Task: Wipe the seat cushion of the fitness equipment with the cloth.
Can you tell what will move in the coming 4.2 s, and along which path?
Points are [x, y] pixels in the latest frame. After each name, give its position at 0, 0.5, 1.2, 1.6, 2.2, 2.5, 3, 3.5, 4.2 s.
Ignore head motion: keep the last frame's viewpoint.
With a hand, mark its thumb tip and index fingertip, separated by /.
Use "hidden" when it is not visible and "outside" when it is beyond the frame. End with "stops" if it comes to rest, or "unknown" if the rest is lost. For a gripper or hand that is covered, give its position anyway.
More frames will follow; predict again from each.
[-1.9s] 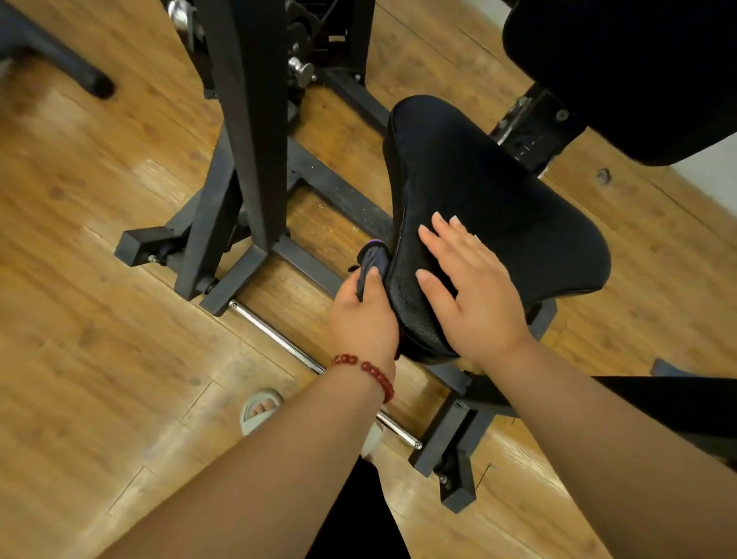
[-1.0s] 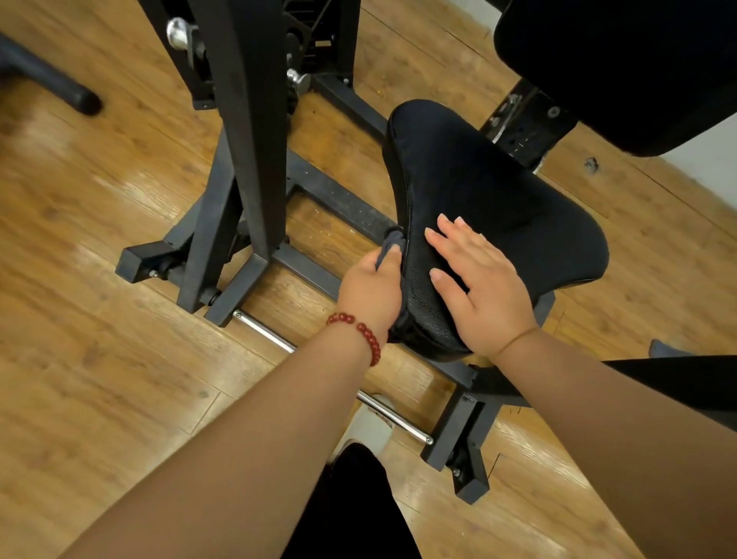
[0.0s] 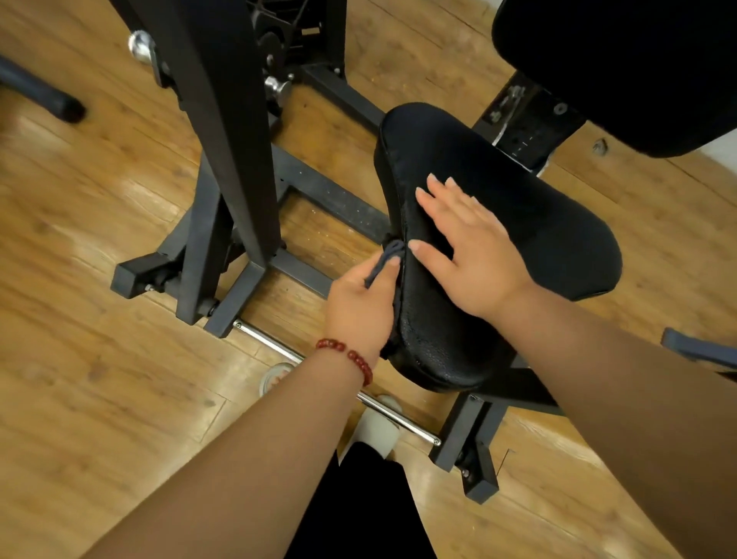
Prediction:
dark grey cloth: [389, 258] [393, 251] [398, 252] [389, 220] [375, 249] [384, 241] [381, 200] [374, 182] [374, 179]
left hand: [394, 254]/[406, 242] [389, 227]/[399, 211] [391, 221]/[397, 251] [375, 184]/[381, 210] [375, 220]/[369, 213] [380, 198]/[386, 201] [382, 183]/[384, 184] [377, 164]/[378, 170] [375, 160]/[377, 166]
right hand: [413, 235]/[418, 183] [414, 233]/[417, 185] [415, 230]/[416, 185] [415, 230]/[416, 185] [415, 231]/[416, 186] [415, 230]/[416, 185] [414, 205]/[416, 160] [408, 180]/[406, 136] [405, 180]/[409, 129]

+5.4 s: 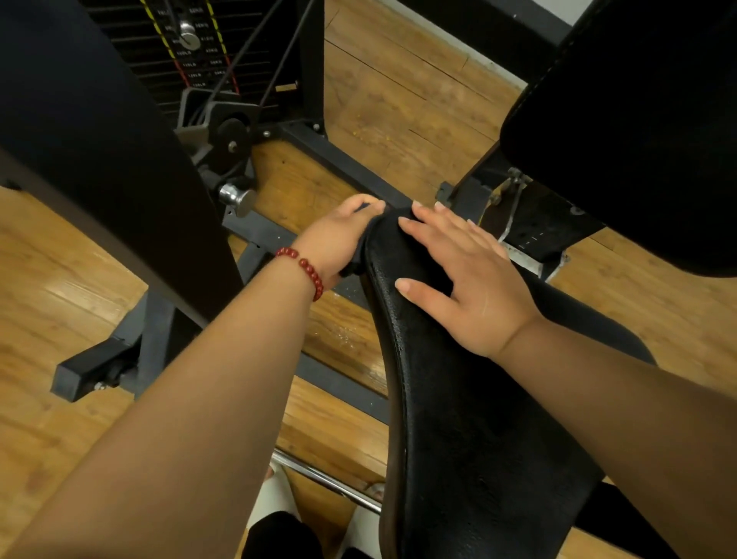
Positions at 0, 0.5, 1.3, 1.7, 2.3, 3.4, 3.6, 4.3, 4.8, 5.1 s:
dark grey cloth: [360, 248] [357, 250] [356, 241] [360, 296] [704, 368] hidden hidden hidden hidden hidden
left hand: [382, 202]/[393, 215] [373, 206]/[384, 220] [348, 217]/[363, 227] [386, 270]/[373, 252] [714, 425]/outside unknown
right hand: [401, 274]/[399, 215] [401, 270]/[399, 212] [401, 272]/[400, 213] [422, 273]/[430, 227] outside unknown

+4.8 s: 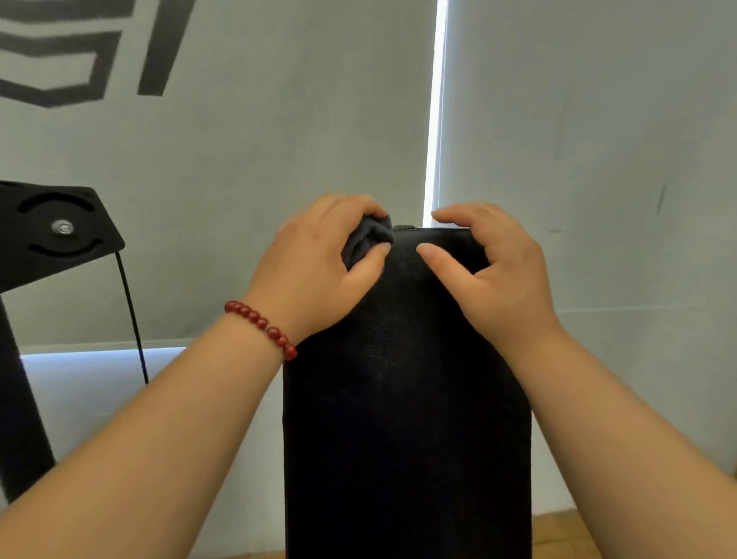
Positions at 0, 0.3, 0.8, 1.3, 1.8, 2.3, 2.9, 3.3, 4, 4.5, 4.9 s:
dark grey cloth: [367, 239] [361, 241] [362, 246] [369, 193] [355, 187] [353, 187] [341, 206] [354, 205] [363, 206] [338, 209] [349, 210]
left hand: [387, 243]/[385, 215] [380, 233]/[381, 216] [364, 208]/[374, 212] [319, 108]/[370, 134] [318, 100]/[309, 155] [273, 135]/[276, 153] [270, 196]/[319, 223] [273, 199]/[320, 224] [269, 203]/[318, 226] stops
right hand: [425, 239]/[431, 215] [414, 240]/[425, 223] [418, 230]/[424, 215] [374, 166]/[365, 150] [356, 137]/[344, 148] [346, 123]/[346, 144] [320, 218]/[299, 197] [323, 220]/[315, 206] [332, 221]/[321, 209] [300, 222]/[297, 214] [308, 219]/[308, 215]

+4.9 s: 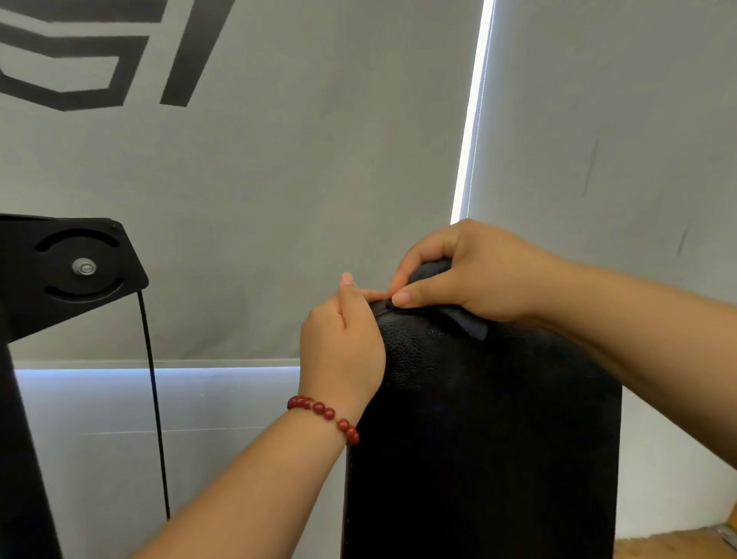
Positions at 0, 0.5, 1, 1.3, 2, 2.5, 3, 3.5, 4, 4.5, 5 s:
dark grey cloth: [442, 294] [465, 291] [482, 293] [523, 296] [507, 293] [528, 295] [573, 304] [599, 304] [620, 312] [610, 312] [603, 313]
left hand: [341, 273]/[395, 297] [341, 274]/[390, 297] [384, 277]/[409, 291] [404, 277]/[409, 299] [434, 276]/[412, 320] [443, 287]/[431, 330] [493, 268]/[467, 316] [500, 291]/[485, 327] [519, 312]/[486, 313] [550, 321]/[518, 313] [576, 344]/[565, 298]
right hand: [391, 299]/[392, 294] [421, 300]/[417, 295] [432, 299]/[431, 293] [473, 303]/[474, 297] [457, 299]/[458, 293] [480, 301]/[485, 293] [527, 308]/[526, 300] [549, 308]/[546, 301] [570, 303]/[573, 298] [575, 305]/[572, 296] [590, 285]/[582, 282]

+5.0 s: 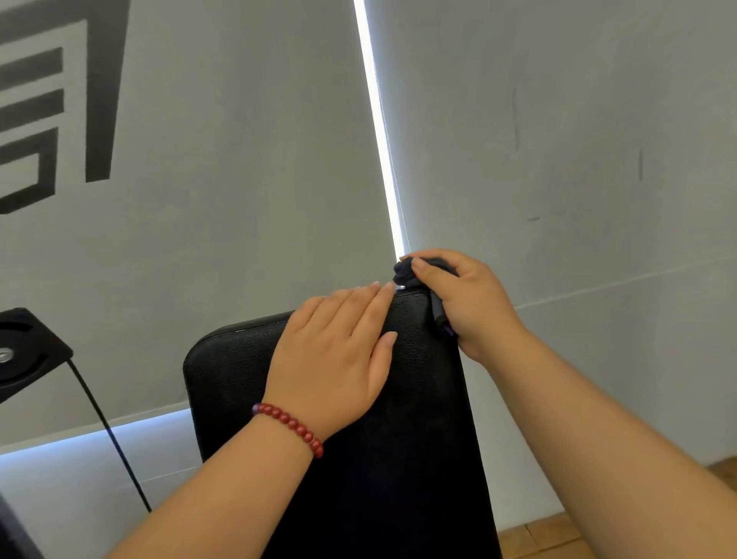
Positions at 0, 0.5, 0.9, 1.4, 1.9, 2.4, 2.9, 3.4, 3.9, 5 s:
dark grey cloth: [428, 286] [449, 299] [460, 313] [466, 325] [466, 323] [451, 305] [463, 328] [488, 363] [485, 370] [469, 400]
left hand: [385, 325]/[380, 282] [413, 330]/[382, 282] [407, 327]/[386, 281] [431, 319]/[404, 280] [436, 325]/[405, 284] [439, 325]/[413, 279] [434, 328]/[415, 280] [435, 345]/[416, 287] [446, 350]/[428, 295] [451, 378]/[430, 316]
right hand: [413, 262]/[400, 262] [438, 282]/[426, 272] [443, 296]/[437, 280] [453, 308]/[450, 293] [447, 304]/[446, 290] [433, 281]/[429, 267] [443, 305]/[444, 289] [474, 341]/[466, 314] [462, 351]/[472, 317] [457, 376]/[454, 356]

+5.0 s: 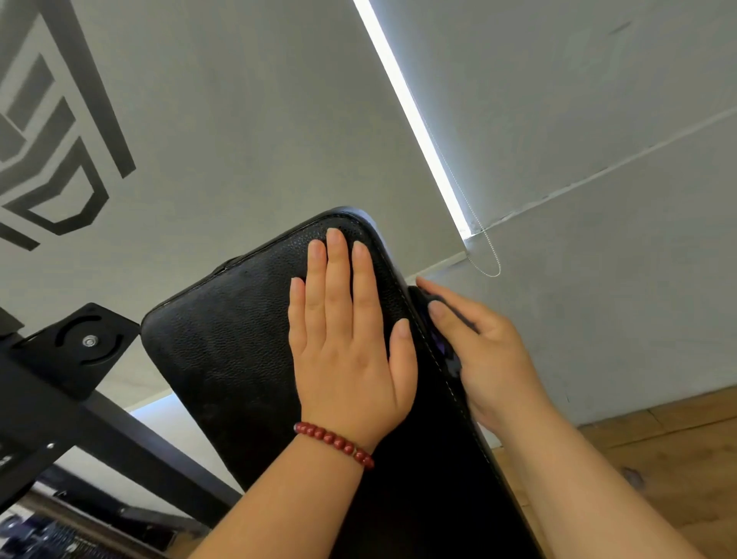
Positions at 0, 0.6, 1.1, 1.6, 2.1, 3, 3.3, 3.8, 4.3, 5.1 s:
dark grey cloth: [441, 326] [436, 306] [446, 329] [460, 382] [471, 399] [485, 400] [463, 358] [471, 382] [466, 380] [464, 368]
left hand: [394, 310]/[345, 242] [400, 312]/[348, 244] [403, 320]/[350, 249] [397, 324]/[354, 256] [415, 358]/[374, 291] [426, 363]/[383, 298] [428, 369]/[383, 301] stops
right hand: [427, 299]/[415, 277] [414, 287]/[401, 273] [428, 310]/[418, 291] [441, 364]/[434, 328] [446, 375]/[441, 350] [463, 374]/[445, 368] [444, 335]/[427, 327] [456, 361]/[456, 343] [447, 348]/[443, 355] [446, 339]/[448, 326]

